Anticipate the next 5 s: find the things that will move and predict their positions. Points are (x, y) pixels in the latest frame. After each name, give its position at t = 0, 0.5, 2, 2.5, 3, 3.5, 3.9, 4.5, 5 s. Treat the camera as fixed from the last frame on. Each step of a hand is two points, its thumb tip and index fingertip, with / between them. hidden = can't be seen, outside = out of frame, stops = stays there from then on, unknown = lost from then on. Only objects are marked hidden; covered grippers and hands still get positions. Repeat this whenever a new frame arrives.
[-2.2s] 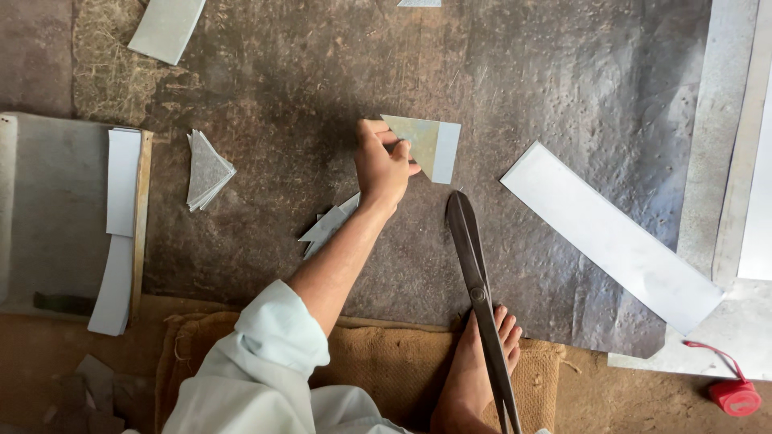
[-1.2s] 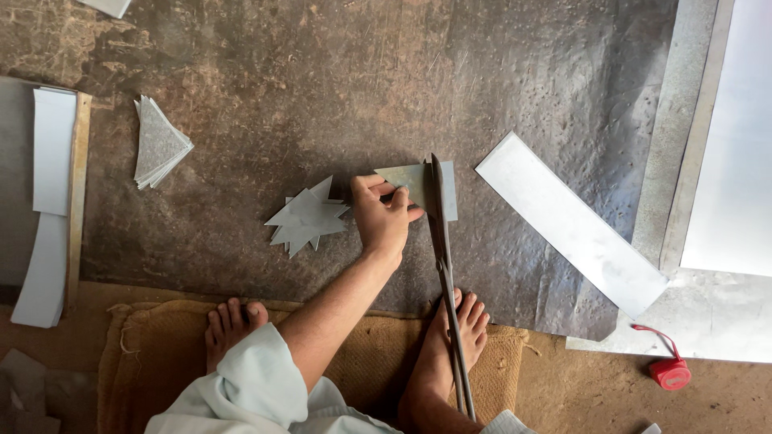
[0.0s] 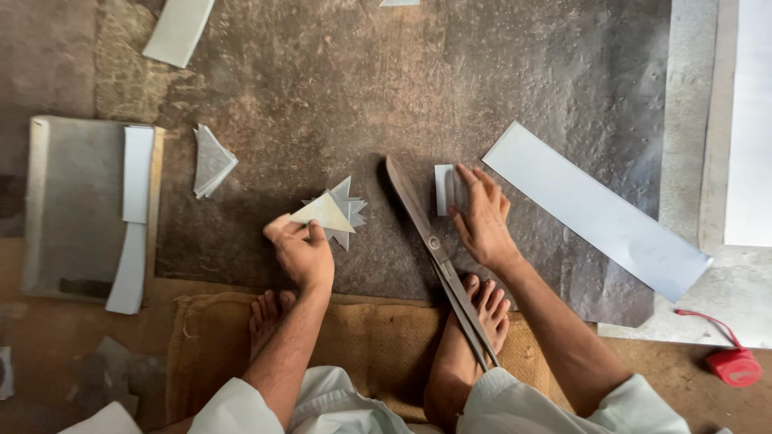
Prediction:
yellowish triangular metal template: (326, 212) (349, 254) (372, 268) stops
small rectangular metal offcut: (444, 189) (451, 8) stops
thick bunch of metal triangles: (343, 211) (343, 211) (356, 231) (409, 225) (400, 246) (415, 256) (419, 258) (426, 257) (427, 234)
left hand: (311, 220)/(284, 214) (333, 266)/(324, 267) (353, 235)/(341, 223) (396, 242)/(392, 188) (407, 240)/(405, 203) (419, 250)/(421, 207) (418, 249)/(423, 207) (419, 246)/(423, 205) (440, 246)/(438, 193)
right hand: (462, 215)/(466, 180) (458, 235)/(452, 224) (365, 252)/(366, 206) (380, 259)/(397, 198) (385, 277)/(400, 214) (421, 269)/(411, 225) (426, 268)/(417, 226) (437, 266)/(431, 231) (421, 255)/(435, 202)

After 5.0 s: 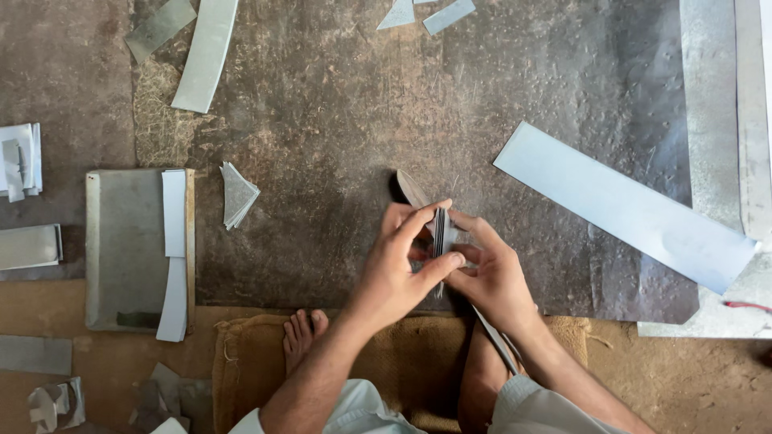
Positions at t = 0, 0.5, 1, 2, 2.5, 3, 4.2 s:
yellowish triangular metal template: (397, 281) (397, 281) (397, 281) (467, 237) (448, 266) (447, 265) (428, 179)
thick bunch of metal triangles: (440, 245) (255, 191) (235, 195) stops
wide shiny sheet metal strip: (625, 207) (625, 207) (625, 207) (540, 320) (522, 325) (517, 308) (526, 206)
left hand: (454, 255)/(447, 204) (253, 185)/(245, 167) (301, 208)/(296, 189) (449, 243)/(443, 220) (436, 273)/(431, 257) (430, 267)/(429, 253) (414, 194)/(413, 163)
right hand: (437, 266)/(446, 212) (470, 281)/(493, 234) (549, 256)/(567, 226) (528, 287)/(542, 268) (452, 309)/(457, 283) (476, 333)/(475, 306) (505, 310)/(510, 298)

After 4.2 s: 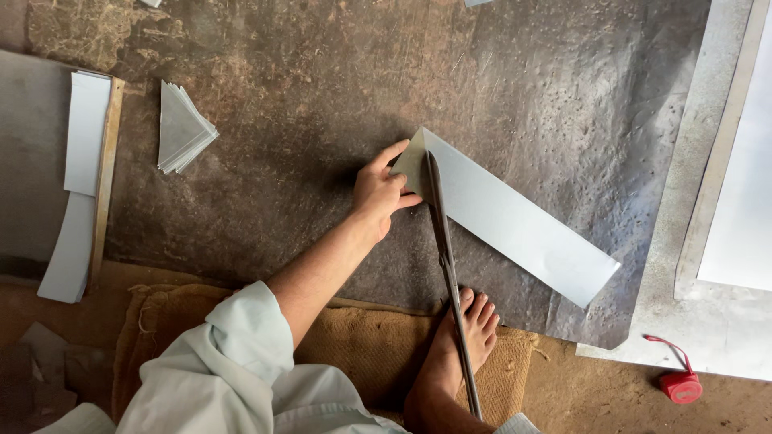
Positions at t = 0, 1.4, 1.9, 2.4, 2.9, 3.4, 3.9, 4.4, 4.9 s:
large metal shears: (444, 256) (451, 245) (468, 264) (468, 264) (468, 264) (468, 264) (468, 264) (459, 263) (457, 250)
yellowish triangular metal template: (413, 163) (420, 183) (341, 206) (390, 212) (486, 213) (483, 225) (448, 191) (405, 104) (421, 171)
wide shiny sheet metal strip: (509, 217) (506, 232) (511, 238) (514, 241) (532, 290) (524, 303) (522, 230) (495, 108) (525, 168)
left hand: (401, 178)/(406, 143) (411, 199)/(415, 164) (319, 201)/(315, 192) (378, 215)/(378, 180) (468, 207)/(462, 168) (469, 221)/(465, 196) (433, 187)/(423, 174) (395, 106)/(382, 102) (413, 178)/(399, 173)
right hand: (463, 311)/(468, 299) (461, 306)/(468, 297) (467, 297)/(483, 282) (462, 224)/(492, 185) (503, 243)/(514, 209) (498, 253)/(506, 226) (486, 309)/(508, 289) (462, 296)/(474, 297) (464, 308)/(471, 297)

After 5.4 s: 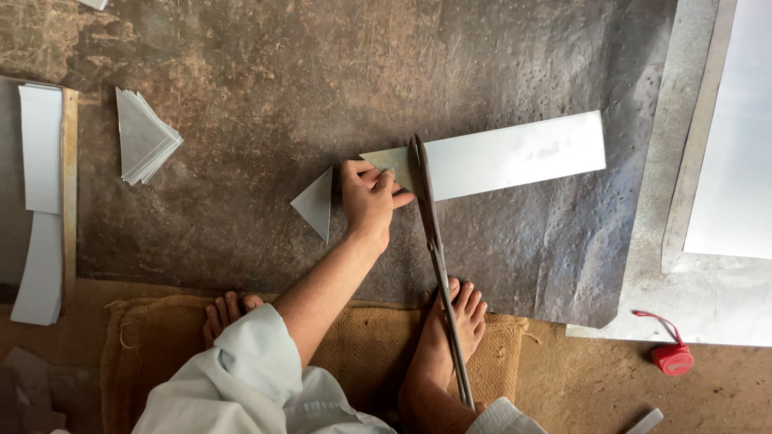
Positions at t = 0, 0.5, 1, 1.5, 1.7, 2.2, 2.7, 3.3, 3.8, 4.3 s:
large metal shears: (434, 245) (454, 294) (454, 294) (454, 294) (454, 294) (454, 294) (437, 254) stops
yellowish triangular metal template: (393, 165) (326, 171) (282, 176) (426, 228) (410, 245) (403, 251) (377, 84) (398, 159) (400, 163) (404, 169)
wide shiny sheet metal strip: (497, 157) (503, 156) (506, 168) (476, 269) (459, 297) (453, 289) (454, 109) (475, 195) (479, 202) (474, 209)
left hand: (389, 172)/(375, 167) (324, 197)/(296, 189) (285, 208)/(243, 161) (402, 236)/(394, 199) (398, 256)/(397, 228) (388, 258)/(389, 231) (371, 105)/(364, 67) (387, 175)/(385, 142) (391, 180)/(391, 146) (397, 188)/(396, 154)
right hand: (449, 296)/(455, 286) (455, 292)/(466, 274) (476, 193)/(492, 118) (481, 254)/(504, 242) (454, 280)/(479, 272) (456, 298)/(483, 278) (449, 299)/(456, 286) (447, 289)/(454, 288) (446, 299)/(454, 290) (447, 298)/(454, 286)

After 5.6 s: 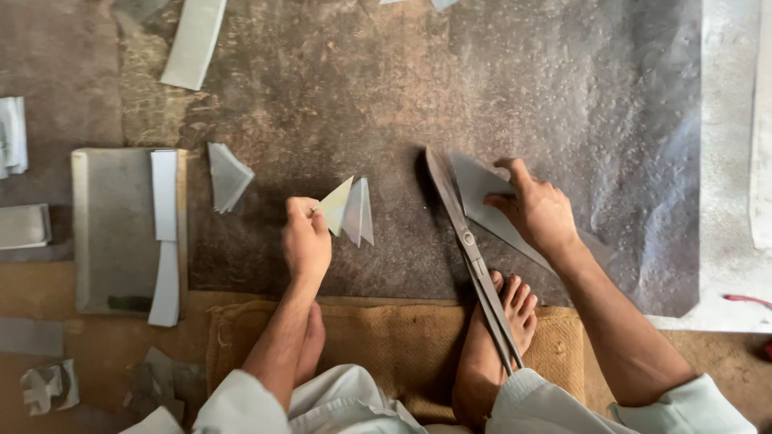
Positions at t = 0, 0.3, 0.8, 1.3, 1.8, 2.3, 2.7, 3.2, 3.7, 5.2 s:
large metal shears: (468, 239) (468, 239) (468, 239) (468, 239) (487, 246) (485, 243) (488, 248) (471, 241) (449, 215) (449, 215)
yellowish triangular metal template: (337, 205) (376, 213) (454, 230) (423, 163) (421, 132) (449, 172) (450, 174) (351, 207) (297, 180) (234, 230)
wide shiny sheet metal strip: (519, 217) (522, 262) (511, 290) (491, 174) (491, 113) (534, 160) (527, 164) (531, 158) (523, 153) (264, 201)
left hand: (328, 207)/(321, 199) (468, 195)/(479, 182) (447, 230)/(437, 202) (413, 165)/(397, 155) (413, 135)/(398, 132) (447, 179)/(430, 175) (447, 180)/(430, 176) (330, 219)/(324, 227) (279, 208)/(260, 195) (222, 253)/(231, 237)
right hand: (485, 202)/(504, 168) (489, 227)/(498, 186) (472, 251)/(475, 222) (505, 280)/(519, 275) (501, 293)/(511, 285) (507, 309)/(509, 282) (506, 304)/(511, 287) (496, 285)/(502, 273) (528, 187)/(564, 102) (265, 212)/(290, 202)

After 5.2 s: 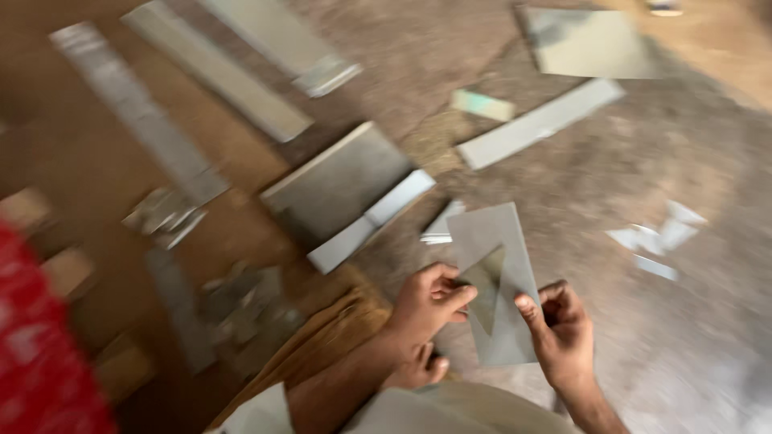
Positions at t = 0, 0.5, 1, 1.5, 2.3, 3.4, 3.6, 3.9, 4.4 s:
yellowish triangular metal template: (486, 287) (400, 306) (412, 300) (400, 290) hidden hidden hidden hidden hidden
wide shiny sheet metal strip: (497, 283) (398, 302) (412, 299) (399, 291) (385, 299) hidden hidden hidden hidden
small bunch of metal triangles: (501, 326) (501, 326) (501, 326) (501, 326) (501, 326) (501, 326) (501, 326) (497, 325) (497, 349)
narrow dark gray metal strip: (181, 307) (181, 307) (177, 293) (238, 294) (348, 309) hidden hidden hidden hidden
left hand: (470, 293)/(464, 284) (298, 294)/(288, 299) (186, 284)/(150, 302) (224, 291)/(206, 281) (342, 312)/(335, 295) (246, 345)/(228, 338) (294, 326)/(284, 312) (414, 327)/(414, 311) (457, 372)/(463, 341)
right hand: (520, 298)/(532, 305) (405, 321)/(420, 312) (417, 316)/(431, 306) (403, 308)/(417, 298) (382, 322)/(388, 319) (550, 335)/(551, 339) (548, 352)/(552, 350) (495, 345)/(509, 301) (496, 366)/(520, 350)

